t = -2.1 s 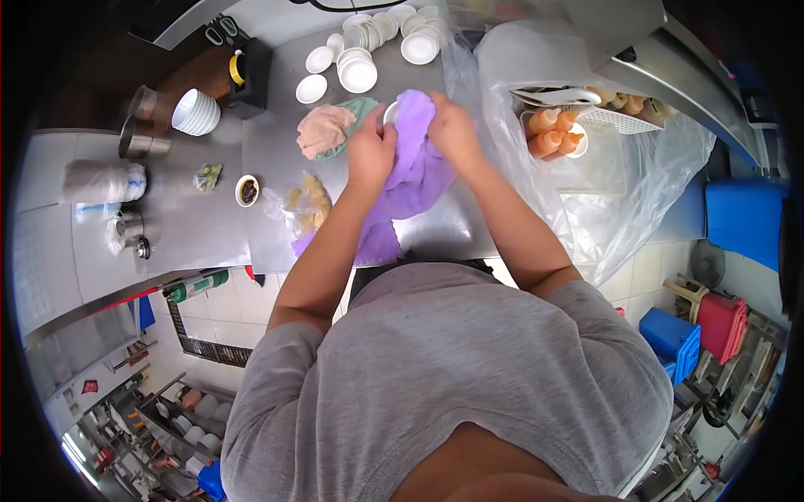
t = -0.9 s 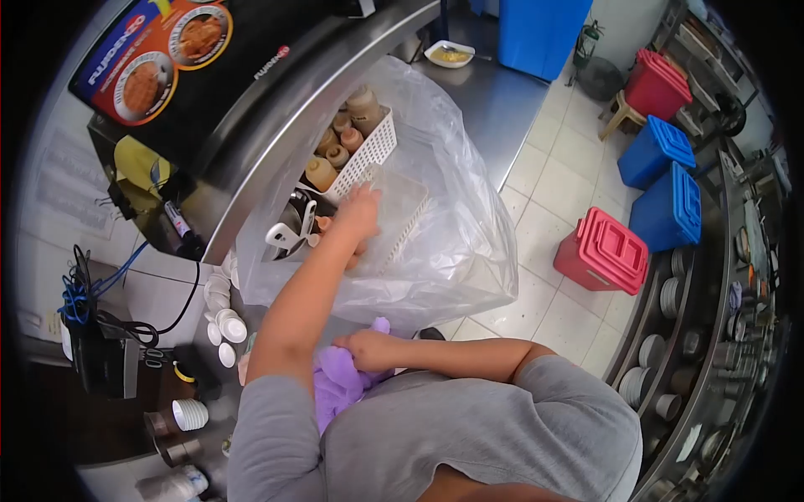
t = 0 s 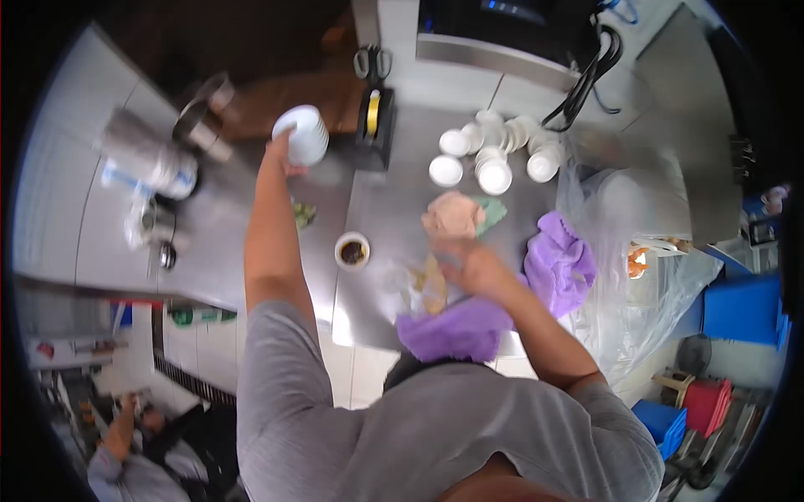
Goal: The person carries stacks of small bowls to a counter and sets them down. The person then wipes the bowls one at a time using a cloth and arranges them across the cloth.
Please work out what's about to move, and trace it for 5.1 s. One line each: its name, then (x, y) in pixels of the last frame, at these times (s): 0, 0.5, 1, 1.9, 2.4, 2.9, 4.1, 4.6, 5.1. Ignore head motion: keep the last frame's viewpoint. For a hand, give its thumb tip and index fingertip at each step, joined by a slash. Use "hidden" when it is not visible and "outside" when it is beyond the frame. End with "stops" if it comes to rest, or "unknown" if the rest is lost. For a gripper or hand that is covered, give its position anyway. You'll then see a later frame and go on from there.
stack of white bowls: (301, 136) (299, 144) (310, 159) (629, 401) (689, 378) (727, 330) (719, 233) (750, 251) hidden
left hand: (298, 129)/(289, 139) (295, 156)/(296, 151) (304, 168)/(309, 158) (621, 412)/(646, 368) (683, 379)/(683, 361) (713, 348)/(714, 344) (711, 291)/(706, 287) (713, 312)/(709, 307) (684, 358)/(682, 348)
right hand: (445, 271)/(439, 246) (476, 284)/(473, 266) (362, 188)/(375, 175) (623, 398)/(636, 362) (685, 391)/(682, 367) (728, 337)/(723, 322) (723, 235)/(714, 233) (737, 249)/(737, 243) (728, 316)/(731, 311)

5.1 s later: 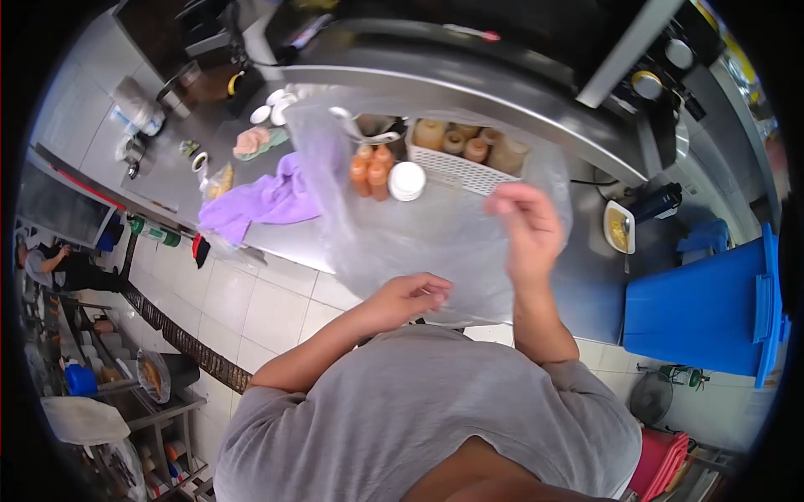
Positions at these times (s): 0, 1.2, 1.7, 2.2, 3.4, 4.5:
purple cloth: (266, 198) (239, 168) (272, 158) (237, 168) (251, 171) (256, 171)
left hand: (434, 299)/(445, 287) (196, 235)/(205, 231) (190, 170)/(199, 170) (246, 153)/(252, 140) (277, 158)/(284, 158) (269, 158)/(277, 159)
right hand: (499, 204)/(501, 191) (279, 107)/(285, 92) (304, 127)/(316, 107) (273, 146)/(280, 138) (275, 171)/(282, 154) (274, 147)/(286, 149)

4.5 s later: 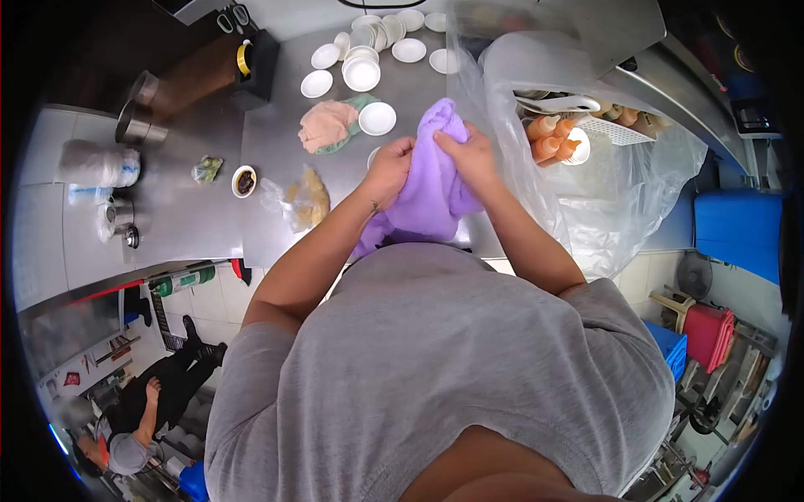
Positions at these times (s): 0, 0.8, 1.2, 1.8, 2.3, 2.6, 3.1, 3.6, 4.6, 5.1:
purple cloth: (430, 176) (394, 201) (410, 183) (430, 88) (427, 165) (507, 171) (444, 170) (429, 163) (419, 125) (430, 139)
small white dish: hidden hidden hidden (376, 107) (359, 127) (361, 127) (363, 132) (363, 132) hidden hidden
small white dish: (445, 60) (445, 60) (445, 60) hidden hidden hidden (414, 152) hidden hidden (360, 119)
small white dish: (408, 50) (408, 50) (408, 50) (408, 50) (408, 50) (408, 50) (408, 50) (408, 50) (404, 87) (398, 121)
left hand: (421, 149)/(429, 145) (368, 126)/(368, 112) (386, 158)/(398, 163) (383, 129)/(385, 120) (360, 146)/(363, 135) (370, 142)/(366, 134) (401, 155)/(411, 158) (405, 170)/(406, 161) (393, 86)/(402, 83) (395, 128)/(394, 128)
right hand: (437, 133)/(441, 131) (392, 186)/(384, 175) (414, 168)/(411, 146) (424, 66)/(432, 47) (446, 173)/(443, 154) (498, 195)/(507, 149) (445, 156)/(439, 134) (435, 131)/(440, 110) (425, 92)/(424, 84) (433, 87)/(442, 78)

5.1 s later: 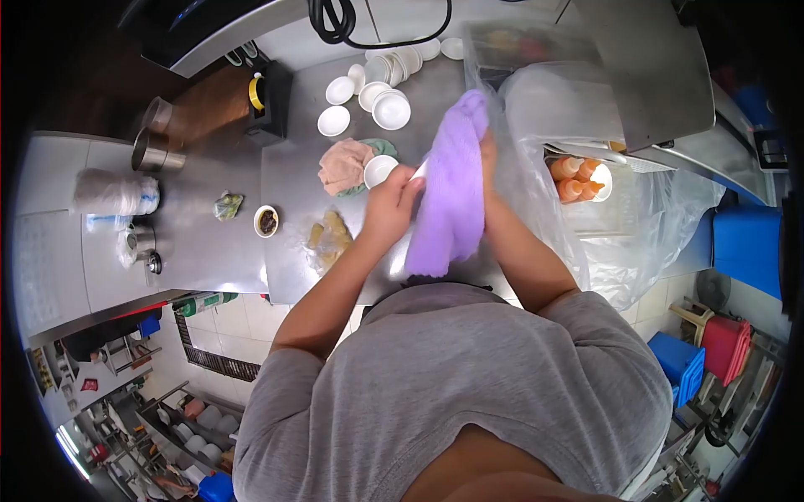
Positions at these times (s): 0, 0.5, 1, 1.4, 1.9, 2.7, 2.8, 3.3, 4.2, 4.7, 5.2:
purple cloth: (452, 186) (447, 171) (447, 171) (455, 184) (466, 191) (445, 182) (451, 187) (408, 152) (478, 118) (447, 133) (453, 179)
small white dish: (420, 172) (381, 174) (381, 174) (381, 174) (381, 174) hidden hidden hidden hidden hidden hidden
small white dish: hidden hidden (382, 108) (423, 128) (412, 101) (425, 147) (429, 148) (314, 170) (375, 176) stops
small white dish: (391, 110) (386, 103) (403, 127) (418, 149) (439, 181) (374, 175) (374, 175) hidden hidden hidden hidden
left hand: (417, 182)/(415, 180) (392, 121)/(389, 116) (432, 144)/(431, 139) (416, 132)/(415, 129) (431, 188)/(433, 187) (411, 155)/(423, 154) (430, 158)/(440, 160) (327, 189)/(320, 190) (368, 139)/(364, 130) (436, 139)/(442, 133) (427, 146)/(432, 154)
right hand: (454, 132)/(463, 119) (463, 138)/(480, 115) (441, 131)/(441, 117) (460, 135)/(478, 116) (464, 141)/(475, 124) (455, 139)/(444, 130) (457, 147)/(454, 138) (386, 179)/(378, 150) (488, 99)/(508, 71) (443, 125)/(448, 105) (450, 140)/(453, 122)

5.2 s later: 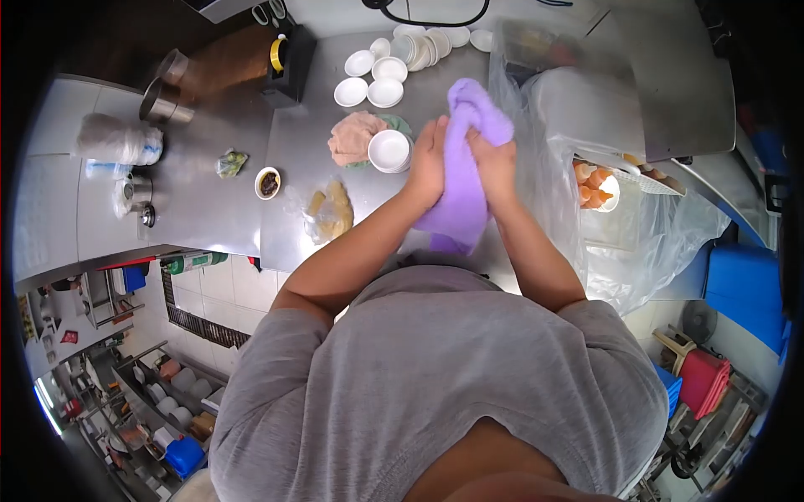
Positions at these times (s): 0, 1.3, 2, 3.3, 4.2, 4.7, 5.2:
purple cloth: (467, 163) (473, 151) (458, 169) (482, 200) stops
small white dish: (386, 92) (438, 122) hidden hidden hidden hidden hidden
stack of small white dishes: hidden (403, 174) (403, 174) (393, 167) (636, 221) (629, 202) (622, 206)
left hand: (446, 127)/(449, 136) (416, 139)/(423, 127) (416, 125)/(421, 121) (380, 161)/(400, 164) (633, 228)/(628, 224) (620, 262)/(617, 257) (617, 278)/(615, 267)
right hand: (470, 124)/(475, 108) (493, 128)/(501, 102) (438, 206)/(446, 168) (391, 194)/(385, 152) (625, 235)/(645, 213) (626, 210)/(638, 179) (620, 220)/(634, 187)

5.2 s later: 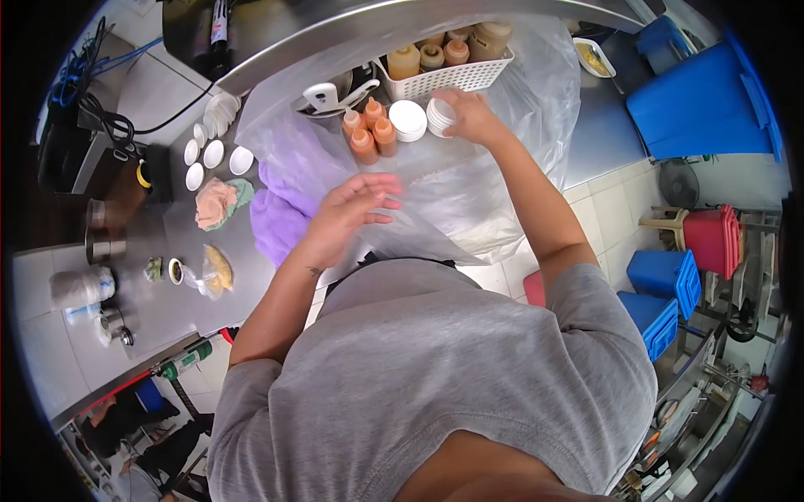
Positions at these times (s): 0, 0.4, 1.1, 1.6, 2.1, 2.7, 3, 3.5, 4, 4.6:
purple cloth: (284, 207) (284, 207) (253, 172) (249, 171) (253, 202) (240, 164) (247, 153) (234, 169) (263, 183) (251, 177)
small white dish: (195, 177) (195, 177) (190, 179) (219, 161) (228, 138) stops
small white dish: (191, 152) (191, 152) (191, 152) (191, 152) (191, 152) (191, 152) (191, 152) (191, 152) (188, 159) (226, 191)
small white dish: (214, 153) (214, 153) (214, 153) (214, 153) (214, 153) (214, 153) (214, 153) (244, 168) hidden hidden
peach and green rags: (220, 202) (220, 202) (220, 202) (220, 202) (220, 202) (191, 211) (174, 212) (133, 227) stops
left hand: (380, 190)/(393, 180) (196, 182)/(198, 171) (190, 199)/(191, 191) (201, 170)/(205, 165) (231, 176)/(240, 172) (236, 197)/(238, 187) (219, 213)/(220, 196) (228, 186)/(231, 182) (190, 172)/(192, 166) (212, 192)/(216, 180)
right hand: (447, 131)/(436, 91) (313, 236)/(294, 207) (242, 174)/(238, 161) (235, 157)/(233, 140) (240, 188)/(245, 184) (228, 158)/(225, 148) (236, 157)/(231, 146) (227, 177)/(233, 148) (247, 198)/(247, 187) (245, 173)/(244, 154)

